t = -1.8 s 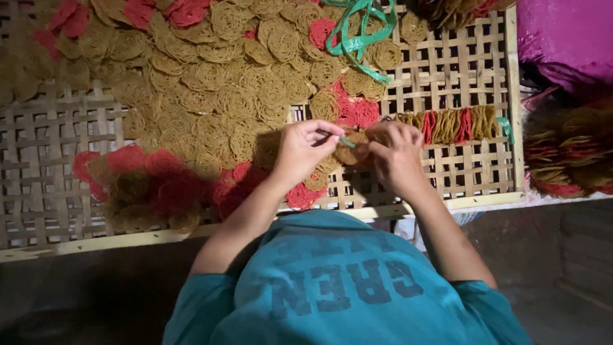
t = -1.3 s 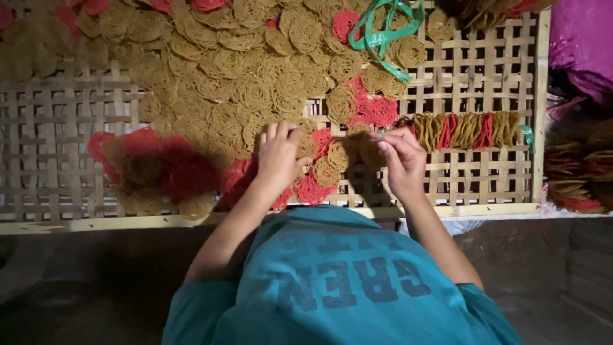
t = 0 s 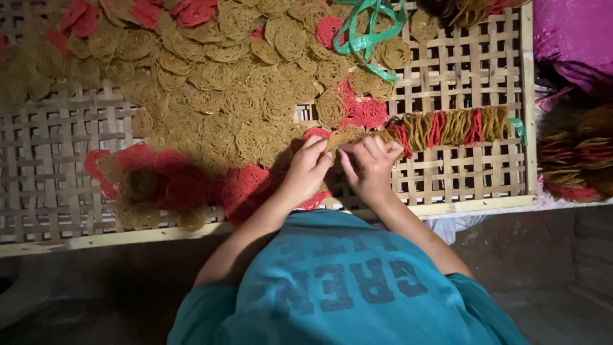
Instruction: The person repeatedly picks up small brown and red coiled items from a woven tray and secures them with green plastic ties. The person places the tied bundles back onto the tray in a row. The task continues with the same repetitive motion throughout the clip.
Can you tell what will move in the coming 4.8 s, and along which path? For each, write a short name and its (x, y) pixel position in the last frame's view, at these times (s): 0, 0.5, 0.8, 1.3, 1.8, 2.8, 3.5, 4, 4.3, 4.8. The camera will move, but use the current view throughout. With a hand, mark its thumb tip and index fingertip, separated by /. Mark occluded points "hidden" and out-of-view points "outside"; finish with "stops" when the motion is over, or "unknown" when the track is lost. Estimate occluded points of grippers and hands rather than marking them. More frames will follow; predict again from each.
brown coiled cracker: hidden hidden hidden hidden (248, 102) (327, 136) (355, 143) hidden hidden hidden
left hand: (331, 155)/(336, 145) (330, 149)/(331, 140) (334, 146)/(336, 138) (348, 147)/(344, 137) (257, 111)/(254, 104) (325, 138)/(322, 125) (345, 139)/(345, 132) (337, 164)/(341, 141) (317, 143)/(319, 137) (327, 167)/(324, 146)
right hand: (341, 154)/(344, 149) (344, 152)/(346, 147) (343, 153)/(345, 143) (353, 156)/(353, 149) (371, 148)/(367, 145) (342, 150)/(347, 145) (397, 133)/(392, 119) (374, 140)/(371, 142) (385, 140)/(382, 136) (367, 147)/(363, 142)

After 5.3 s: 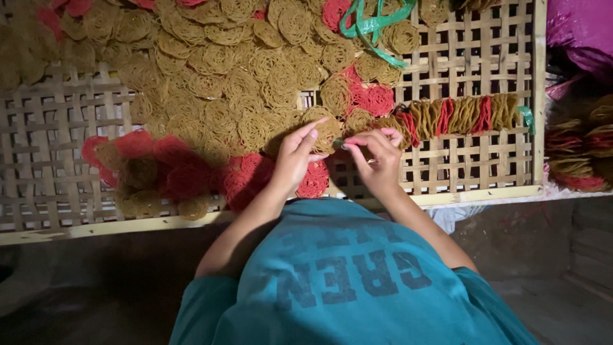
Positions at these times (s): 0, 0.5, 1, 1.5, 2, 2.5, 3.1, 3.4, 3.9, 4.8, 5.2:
brown and red crackers strung on a green tie: (444, 117) (444, 117) (443, 118) (442, 115) (438, 117) (441, 115) (439, 112) (430, 111) (432, 118) (433, 122) (436, 118)
brown coiled cracker: (326, 137) (331, 139) (338, 146) (345, 142) hidden hidden hidden hidden hidden hidden hidden
brown coiled cracker: hidden hidden hidden hidden hidden hidden hidden hidden hidden (288, 99) (332, 125)
left hand: (313, 130)/(325, 119) (323, 134)/(333, 120) (332, 148)/(341, 134) (333, 139)/(339, 134) (346, 142)/(352, 134) (340, 148)/(349, 133) (326, 133)/(338, 128) (323, 134)/(337, 128) (337, 150)/(337, 145) (280, 104)/(280, 94) (325, 128)/(326, 117)
right hand: (346, 145)/(350, 143) (343, 145)/(345, 143) (344, 146)/(349, 136) (365, 152)/(357, 139) (348, 152)/(351, 140) (344, 151)/(340, 140) (368, 171)/(355, 146) (368, 169)/(361, 141) (344, 152)/(344, 142) (343, 137)/(345, 134) (343, 135)/(347, 130)

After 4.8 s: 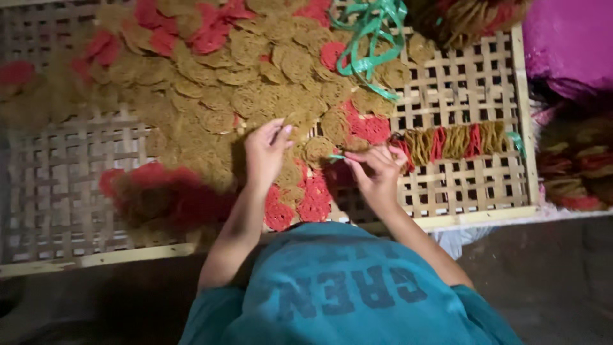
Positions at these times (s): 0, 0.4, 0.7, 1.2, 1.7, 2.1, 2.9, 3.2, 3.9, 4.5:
brown coiled cracker: (295, 125) (336, 147) (343, 159) hidden hidden hidden hidden hidden hidden hidden
brown coiled cracker: hidden hidden hidden hidden hidden hidden hidden hidden (230, 102) (333, 149)
left hand: (288, 129)/(287, 119) (329, 151)/(331, 140) (337, 159)/(341, 150) (344, 159)/(350, 148) (338, 158)/(347, 148) (328, 152)/(339, 144) (326, 154)/(336, 146) (340, 165)/(344, 152) (264, 106)/(243, 91) (323, 149)/(330, 140)
right hand: (347, 159)/(348, 155) (346, 157)/(350, 152) (347, 162)/(351, 158) (355, 165)/(353, 156) (391, 174)/(385, 165) (365, 195)/(355, 172) (372, 191)/(363, 172) (368, 181)/(367, 156) (355, 170)/(353, 167) (350, 163)/(351, 160)

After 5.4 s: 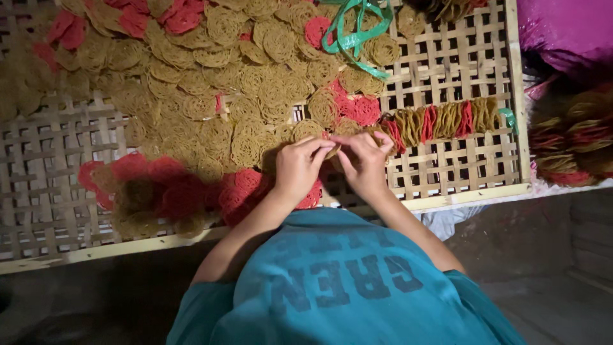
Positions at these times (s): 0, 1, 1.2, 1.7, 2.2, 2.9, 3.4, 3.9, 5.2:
brown and red crackers strung on a green tie: (421, 125) (422, 119) (423, 120) (423, 120) (422, 132) (415, 137) (411, 127) (410, 125) (413, 129)
brown coiled cracker: hidden hidden hidden hidden hidden (241, 59) (304, 122) (311, 134) hidden
left hand: (329, 146)/(332, 140) (318, 147)/(325, 144) (316, 146)/(324, 145) (314, 145)/(321, 146) (332, 160)/(334, 156) (245, 82)/(256, 60) (288, 114)/(291, 107) (302, 133)/(309, 124) (273, 159)/(270, 143)
right hand: (338, 151)/(337, 134) (384, 153)/(377, 142) (379, 177)/(368, 161) (367, 178)/(356, 160) (338, 163)/(338, 139) (344, 164)/(340, 160) (335, 144)/(337, 140) (326, 142)/(327, 137) (339, 149)/(337, 148)

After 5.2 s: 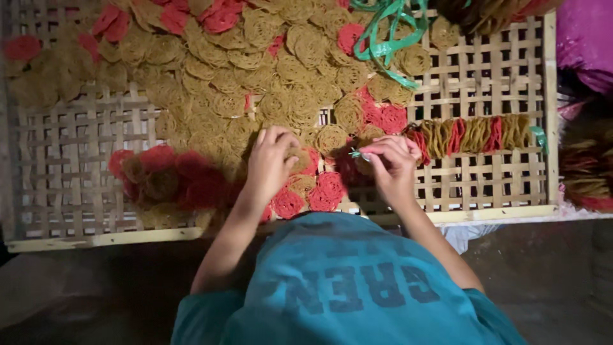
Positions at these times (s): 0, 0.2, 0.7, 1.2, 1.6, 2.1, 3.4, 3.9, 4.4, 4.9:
brown and red crackers strung on a green tie: (445, 137) (445, 134) (448, 132) (448, 130) (448, 132) (448, 133) (455, 138) (459, 134) (448, 128) (446, 126)
tangle of green plastic ties: (389, 36) (389, 36) (389, 36) (389, 36) (389, 36) (389, 36) (389, 36) (401, 5) (367, 36) (367, 36)
brown coiled cracker: hidden hidden hidden hidden hidden hidden hidden (404, 56) (308, 124) (338, 136)
left hand: (297, 159)/(296, 142) (311, 143)/(302, 118) (328, 142)/(319, 121) (336, 152)/(331, 131) (340, 152)/(337, 132) (318, 141)/(316, 125) (386, 88)/(397, 78) (392, 68)/(398, 52) (307, 127)/(309, 116) (331, 145)/(333, 130)
right hand: (366, 152)/(365, 151) (366, 149)/(364, 148) (354, 148)/(354, 145) (352, 147)/(356, 145) (352, 147)/(356, 145) (354, 151)/(355, 148) (361, 157)/(363, 157) (366, 153)/(368, 154) (359, 147)/(361, 148) (348, 146)/(353, 144)

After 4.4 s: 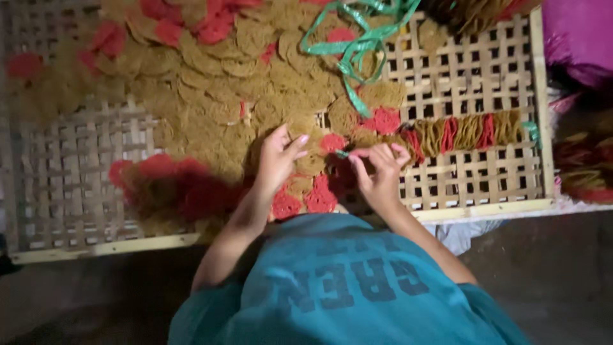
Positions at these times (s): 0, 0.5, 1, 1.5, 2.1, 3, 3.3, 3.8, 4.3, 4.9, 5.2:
brown coiled cracker: (303, 135) (331, 147) (334, 155) hidden hidden hidden hidden hidden hidden hidden hidden
brown coiled cracker: hidden hidden hidden hidden hidden hidden hidden hidden hidden (291, 110) (331, 140)
left hand: (301, 138)/(303, 128) (324, 155)/(326, 140) (328, 153)/(335, 151) (333, 155)/(339, 154) (329, 160)/(336, 157) (325, 157)/(331, 158) (326, 157)/(332, 157) (347, 168)/(343, 164) (330, 149)/(330, 152) (281, 120)/(286, 121) (321, 146)/(319, 142)
right hand: (351, 157)/(354, 158) (341, 157)/(345, 154) (362, 157)/(361, 150) (342, 163)/(347, 153) (400, 167)/(393, 153) (379, 192)/(371, 167) (377, 185)/(366, 159) (350, 173)/(348, 158) (349, 166)/(348, 162) (350, 162)/(350, 160) (344, 156)/(347, 153)

